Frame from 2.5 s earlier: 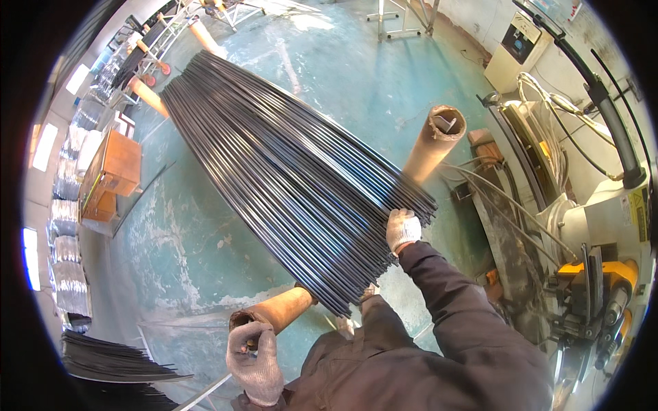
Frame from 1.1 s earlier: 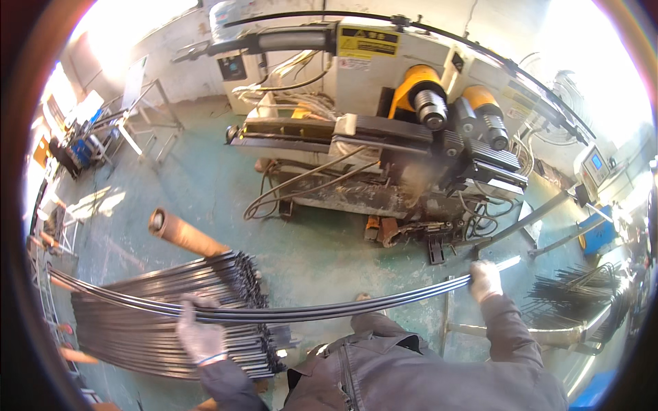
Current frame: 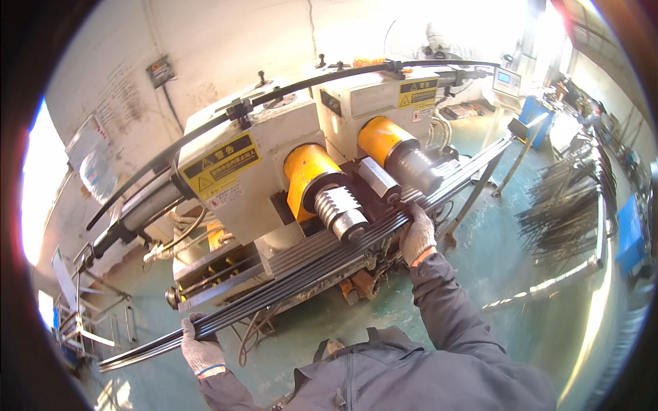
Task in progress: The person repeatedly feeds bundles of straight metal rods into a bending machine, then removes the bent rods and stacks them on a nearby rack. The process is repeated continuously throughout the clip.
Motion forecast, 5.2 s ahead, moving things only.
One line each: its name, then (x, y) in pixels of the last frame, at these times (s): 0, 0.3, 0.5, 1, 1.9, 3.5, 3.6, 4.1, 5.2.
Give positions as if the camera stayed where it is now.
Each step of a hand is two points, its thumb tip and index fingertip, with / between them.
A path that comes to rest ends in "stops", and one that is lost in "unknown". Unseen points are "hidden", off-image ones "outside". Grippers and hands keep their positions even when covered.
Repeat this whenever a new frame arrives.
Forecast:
bundle of dark metal rods: (334, 259) (327, 250) (325, 248) (324, 251) (325, 247) (358, 294) (356, 296) (332, 262) (373, 209)
left hand: (181, 320)/(191, 316) (207, 293)/(215, 290) (198, 293)/(207, 285) (223, 284)/(233, 278) (202, 300)/(210, 290) (198, 344)/(202, 340) (249, 337)/(244, 336) (250, 319)/(248, 309) (144, 237)/(150, 234)
right hand: (408, 206)/(403, 202) (399, 196)/(389, 201) (392, 204)/(386, 207) (405, 205)/(389, 215) (408, 267)/(408, 270) (408, 287)/(411, 289) (414, 291)/(416, 291) (396, 270)/(396, 275) (394, 188)/(389, 187)

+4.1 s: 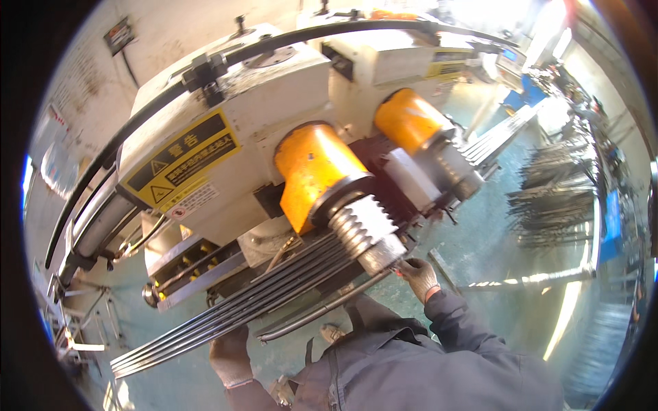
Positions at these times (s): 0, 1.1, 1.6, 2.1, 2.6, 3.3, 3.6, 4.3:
bundle of dark metal rods: (329, 257) (399, 218) (411, 218) (415, 222) (419, 234) (419, 222) stops
left hand: (243, 333)/(238, 322) (100, 312)/(105, 295) (100, 142)/(87, 118) outside (345, 1)/outside outside outside (353, 27)/outside
right hand: (400, 264)/(399, 268) (417, 183)/(407, 178) (410, 181)/(403, 176) (406, 184)/(399, 177) (408, 179)/(403, 173) (402, 184)/(401, 175) (406, 184)/(401, 182) (407, 189)/(401, 186)

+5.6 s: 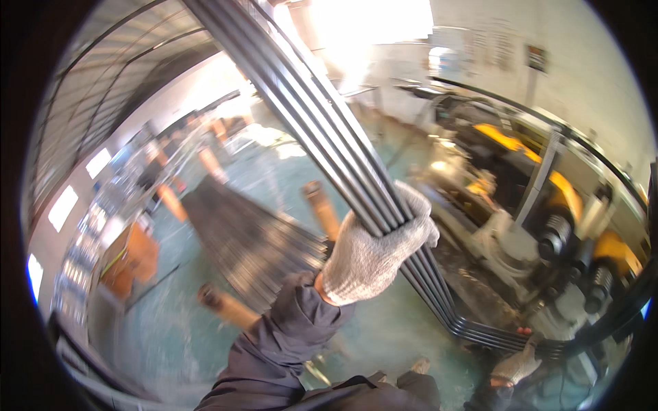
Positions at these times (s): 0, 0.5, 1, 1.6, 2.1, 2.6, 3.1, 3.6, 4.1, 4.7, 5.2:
bundle of dark metal rods: (504, 340) (348, 372) (83, 344) hidden hidden hidden hidden hidden hidden hidden hidden
bundle of dark metal rods: hidden hidden hidden hidden hidden (252, 248) (250, 240) (267, 271) (307, 304) (456, 266) (517, 249)
left hand: (428, 225)/(425, 213) (184, 383)/(176, 376) unknown
right hand: (540, 331)/(534, 331) (387, 300)/(387, 290) (77, 300)/(81, 304) unknown

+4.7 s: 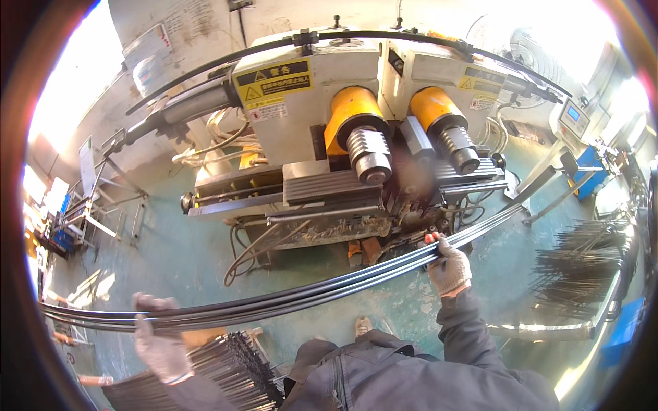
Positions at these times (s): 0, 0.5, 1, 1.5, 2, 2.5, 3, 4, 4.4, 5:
bundle of dark metal rods: (314, 294) (342, 198) (341, 193) (342, 193) (348, 195) (308, 193) (330, 203) (351, 249) (339, 209) (386, 175)
left hand: (139, 318)/(141, 296) (169, 220)/(173, 217) (218, 197)/(224, 191) (207, 197)/(216, 192) (222, 195)/(233, 190) (171, 214)/(181, 208) (127, 220)/(134, 216) (243, 250)/(249, 247) (237, 224)/(246, 219) (223, 203)/(218, 199)
right hand: (442, 237)/(438, 233) (447, 181)/(441, 177) (433, 182)/(424, 181) (436, 192)/(427, 195) (439, 229)/(433, 232) (405, 259)/(408, 263) (411, 327)/(413, 325) (415, 270)/(414, 268) (412, 238)/(409, 244) (432, 170)/(422, 168)

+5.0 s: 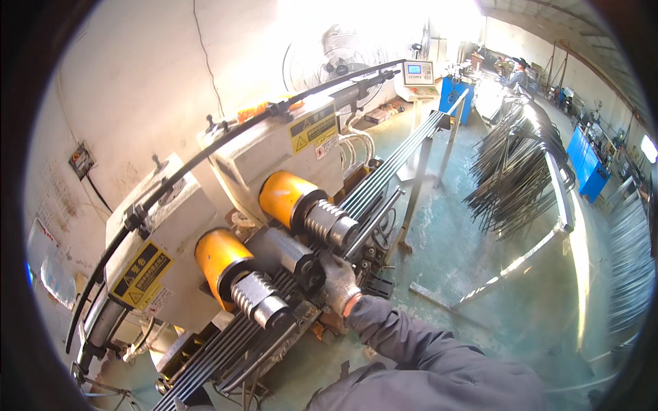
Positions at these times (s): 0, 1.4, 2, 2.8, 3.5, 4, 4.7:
bundle of dark metal rods: (288, 288) (292, 279) (286, 281) (287, 281) (281, 274) (282, 274) (318, 292)
left hand: (192, 397)/(186, 393) (139, 211)/(127, 195) (109, 186)/(103, 167) (116, 179)/(108, 167) (122, 214)/(113, 202) (125, 215)/(114, 202) (135, 266)/(129, 238)
right hand: (322, 252)/(313, 254) (300, 243)/(296, 239) (299, 242)/(295, 240) (302, 250)/(296, 240) (303, 252)/(299, 251) (303, 250)/(296, 252) (326, 263)/(320, 264)

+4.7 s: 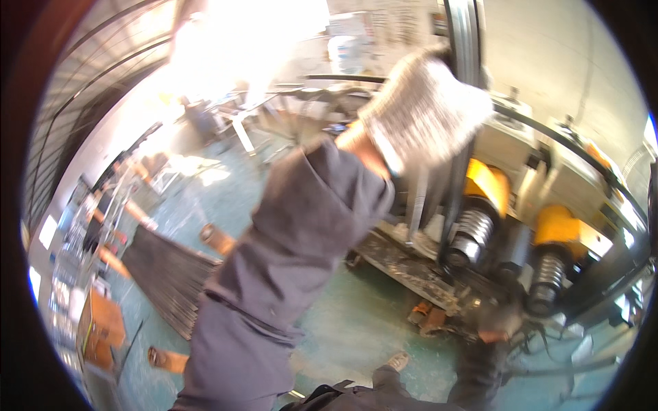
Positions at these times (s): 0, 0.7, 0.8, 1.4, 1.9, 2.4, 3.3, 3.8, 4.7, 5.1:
bundle of dark metal rods: (488, 298) (208, 402) (201, 403) hidden hidden hidden hidden hidden hidden hidden
bundle of dark metal rods: hidden hidden hidden hidden hidden hidden (172, 313) (183, 322) (327, 358) (403, 317)
left hand: (468, 117)/(485, 103) outside outside unknown
right hand: (505, 301)/(502, 296) (231, 339)/(236, 333) (215, 341)/(221, 336) unknown

